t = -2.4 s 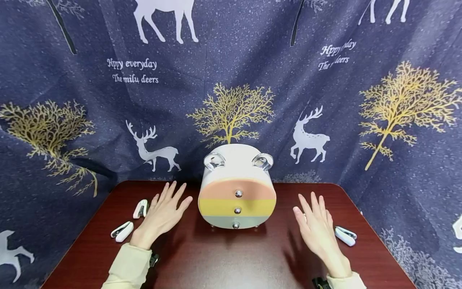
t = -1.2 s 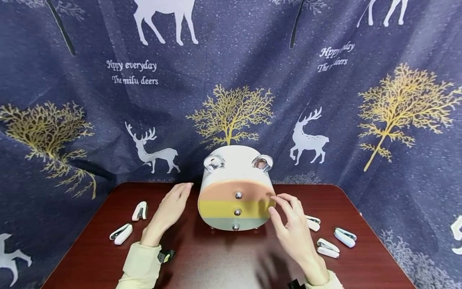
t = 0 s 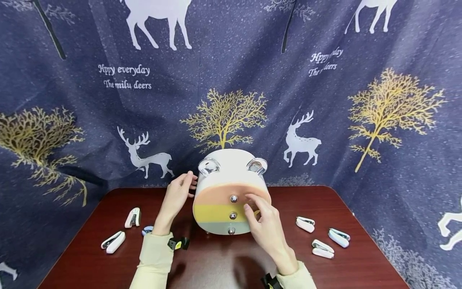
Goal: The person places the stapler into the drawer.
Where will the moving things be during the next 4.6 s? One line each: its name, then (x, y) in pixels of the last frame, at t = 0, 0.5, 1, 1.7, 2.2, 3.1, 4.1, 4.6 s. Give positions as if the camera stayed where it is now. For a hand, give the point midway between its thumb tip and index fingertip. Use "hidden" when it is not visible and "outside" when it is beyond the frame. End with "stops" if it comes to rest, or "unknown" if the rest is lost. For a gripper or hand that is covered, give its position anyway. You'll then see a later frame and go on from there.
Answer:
peach drawer with silver knob: (232, 195) (232, 195) (232, 195) (232, 195) (232, 198) (233, 211) (235, 221) (235, 222)
right hand: (244, 201) (241, 200) (232, 202) (231, 200) (231, 205) (232, 221) (234, 232) (234, 236)

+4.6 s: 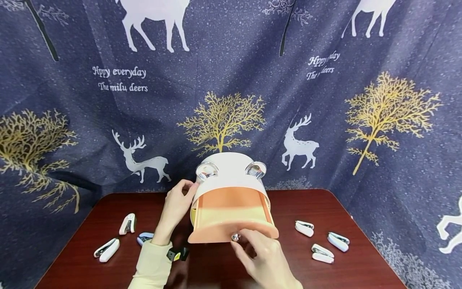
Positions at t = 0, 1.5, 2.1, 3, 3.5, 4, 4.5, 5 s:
light blue mini stapler: (339, 242) (339, 242) (339, 242) (339, 242) (340, 239) (341, 237) (342, 230) (332, 219)
right hand: (234, 242) (300, 215) (324, 220) (337, 239) unknown

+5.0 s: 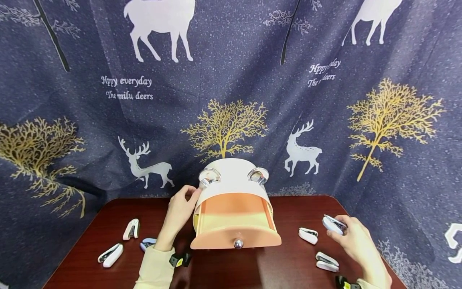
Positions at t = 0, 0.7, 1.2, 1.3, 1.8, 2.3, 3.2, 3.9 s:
light blue mini stapler: (334, 225) (314, 217) (305, 215) (302, 215) (281, 209) (253, 206) (229, 213) (221, 217)
right hand: (332, 228) (311, 220) (302, 218) (299, 217) (277, 210) (251, 210) (225, 220) (217, 223)

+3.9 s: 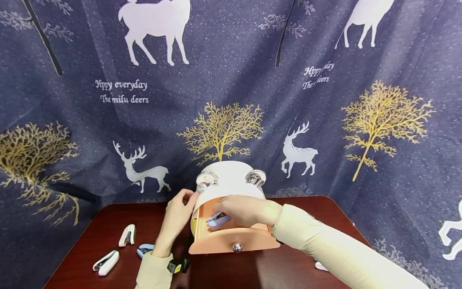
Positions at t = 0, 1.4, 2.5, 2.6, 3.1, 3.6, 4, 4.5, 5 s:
white mini stapler: (320, 267) (320, 267) (320, 267) (320, 267) (320, 267) (320, 267) (328, 263) (328, 262) (330, 253)
right hand: (215, 226) (229, 216) (297, 222) (304, 227) (320, 245) (323, 257) (323, 265) (322, 265) (323, 254)

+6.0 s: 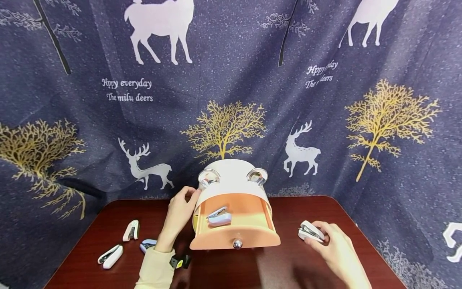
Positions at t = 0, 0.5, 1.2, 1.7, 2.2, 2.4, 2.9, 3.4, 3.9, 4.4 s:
white mini stapler: (313, 230) (296, 218) (259, 209) (247, 211) (242, 215) (238, 214) stops
right hand: (308, 234) (292, 221) (253, 213) (243, 217) (238, 221) (234, 221) (232, 218) (238, 214) (260, 205) (293, 208)

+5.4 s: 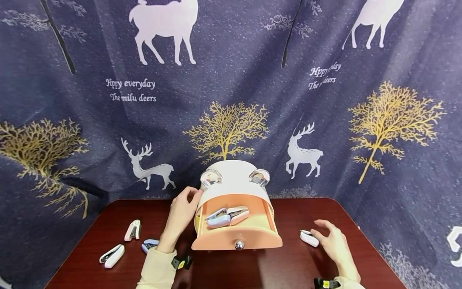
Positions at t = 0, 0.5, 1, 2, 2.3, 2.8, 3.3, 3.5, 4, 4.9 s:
white mini stapler: (309, 238) (309, 238) (309, 237) (312, 228) (314, 220) (305, 209) (284, 208) (276, 211) (268, 212) (253, 218)
right hand: (314, 227) (314, 234) (312, 240) (313, 232) (316, 224) (307, 213) (287, 212) (277, 215) (268, 216) (257, 221)

